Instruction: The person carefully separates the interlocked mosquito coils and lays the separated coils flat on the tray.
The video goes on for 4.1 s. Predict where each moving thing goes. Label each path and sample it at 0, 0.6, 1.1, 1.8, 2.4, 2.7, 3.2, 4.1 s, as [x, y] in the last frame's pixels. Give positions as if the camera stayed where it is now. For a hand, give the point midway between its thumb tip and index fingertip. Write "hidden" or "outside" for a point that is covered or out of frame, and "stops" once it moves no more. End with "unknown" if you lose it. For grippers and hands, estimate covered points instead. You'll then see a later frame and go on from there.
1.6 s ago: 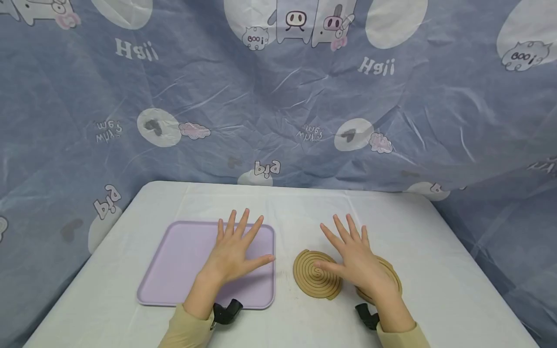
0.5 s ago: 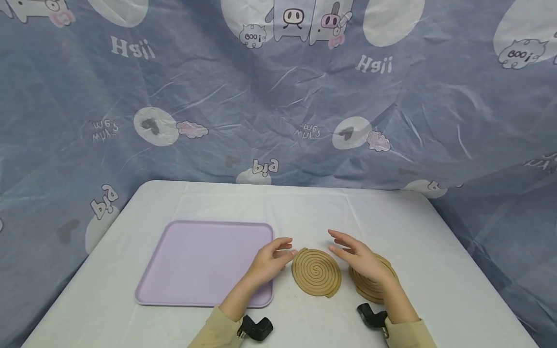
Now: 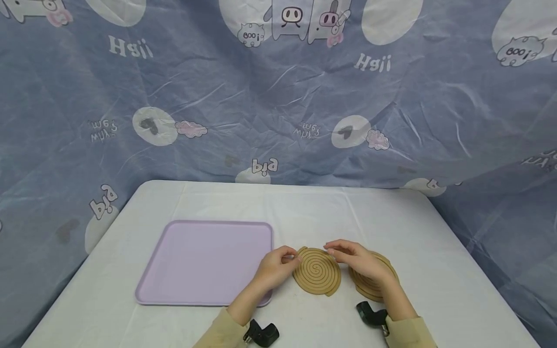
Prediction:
tan double spiral mosquito coil: [317, 271] [318, 270] [316, 269] [298, 239] [282, 235] [284, 235] [286, 236] [283, 247]
left hand: [307, 258] [307, 264] [304, 258] [284, 226] [269, 218] [271, 220] [273, 218] [280, 220]
right hand: [334, 250] [334, 252] [334, 256] [322, 229] [309, 235] [309, 236] [311, 236] [305, 241]

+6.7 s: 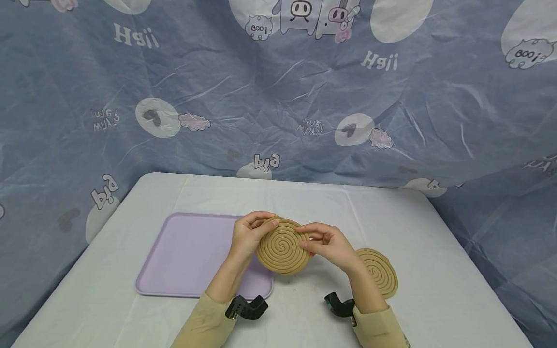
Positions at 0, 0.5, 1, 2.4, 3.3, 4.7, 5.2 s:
tan double spiral mosquito coil: [283, 246] [283, 247] [284, 246] [289, 217] [296, 219] [298, 223] [297, 224]
left hand: [282, 219] [283, 220] [282, 220] [293, 218] [300, 221] stops
right hand: [305, 239] [305, 240] [304, 240] [306, 220] [305, 226] stops

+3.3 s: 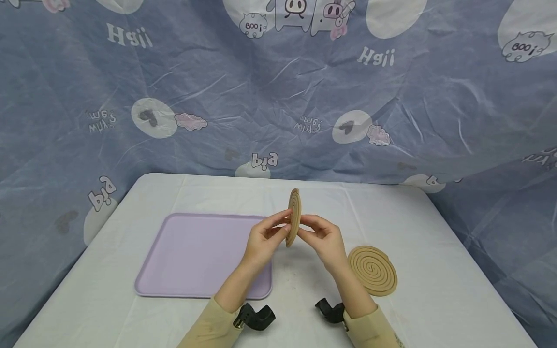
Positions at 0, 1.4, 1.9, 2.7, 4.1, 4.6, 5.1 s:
tan double spiral mosquito coil: [293, 217] [295, 221] [294, 222] [293, 223] [294, 227] stops

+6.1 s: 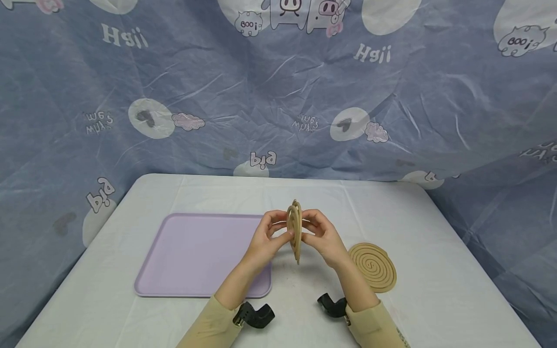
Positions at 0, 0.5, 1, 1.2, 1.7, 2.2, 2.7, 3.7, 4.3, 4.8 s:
tan double spiral mosquito coil: [295, 231] [295, 231] [294, 233] [294, 234] [294, 233] [295, 237] [296, 240] stops
right hand: [305, 226] [304, 227] [303, 229] [305, 230] [306, 230] [307, 232] [309, 235] [312, 241] [310, 235] [306, 237]

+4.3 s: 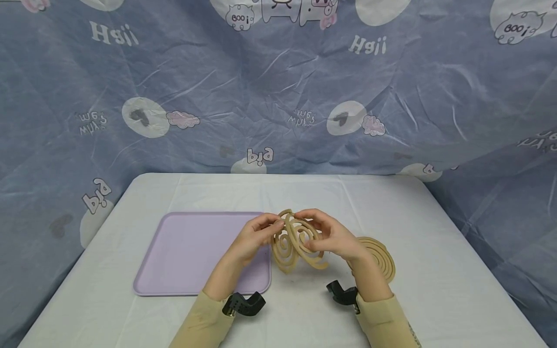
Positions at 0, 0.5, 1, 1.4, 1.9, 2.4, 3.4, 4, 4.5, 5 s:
left hand: [289, 224] [292, 227] [292, 228] [290, 227] [288, 228] [286, 221] [279, 216] [281, 218] [278, 216] [282, 221]

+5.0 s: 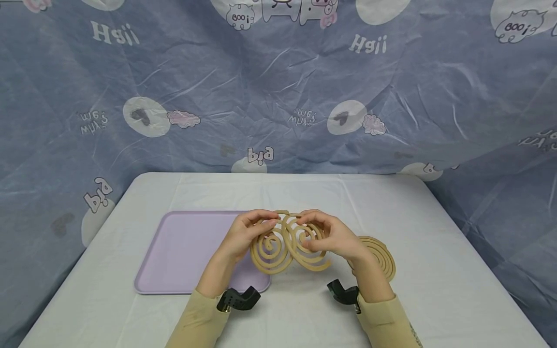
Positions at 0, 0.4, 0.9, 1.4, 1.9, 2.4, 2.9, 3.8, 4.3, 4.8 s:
tan double spiral mosquito coil: [288, 242] [287, 244] [286, 245] [287, 238] [286, 230] [285, 235] [286, 245] [289, 228] [290, 239] [289, 232]
left hand: [282, 220] [282, 222] [281, 223] [279, 217] [274, 209] [274, 215] [277, 229] [277, 213] [280, 224] [277, 215]
right hand: [307, 235] [307, 236] [305, 233] [305, 224] [306, 217] [310, 219] [311, 227] [312, 211] [316, 222] [316, 213]

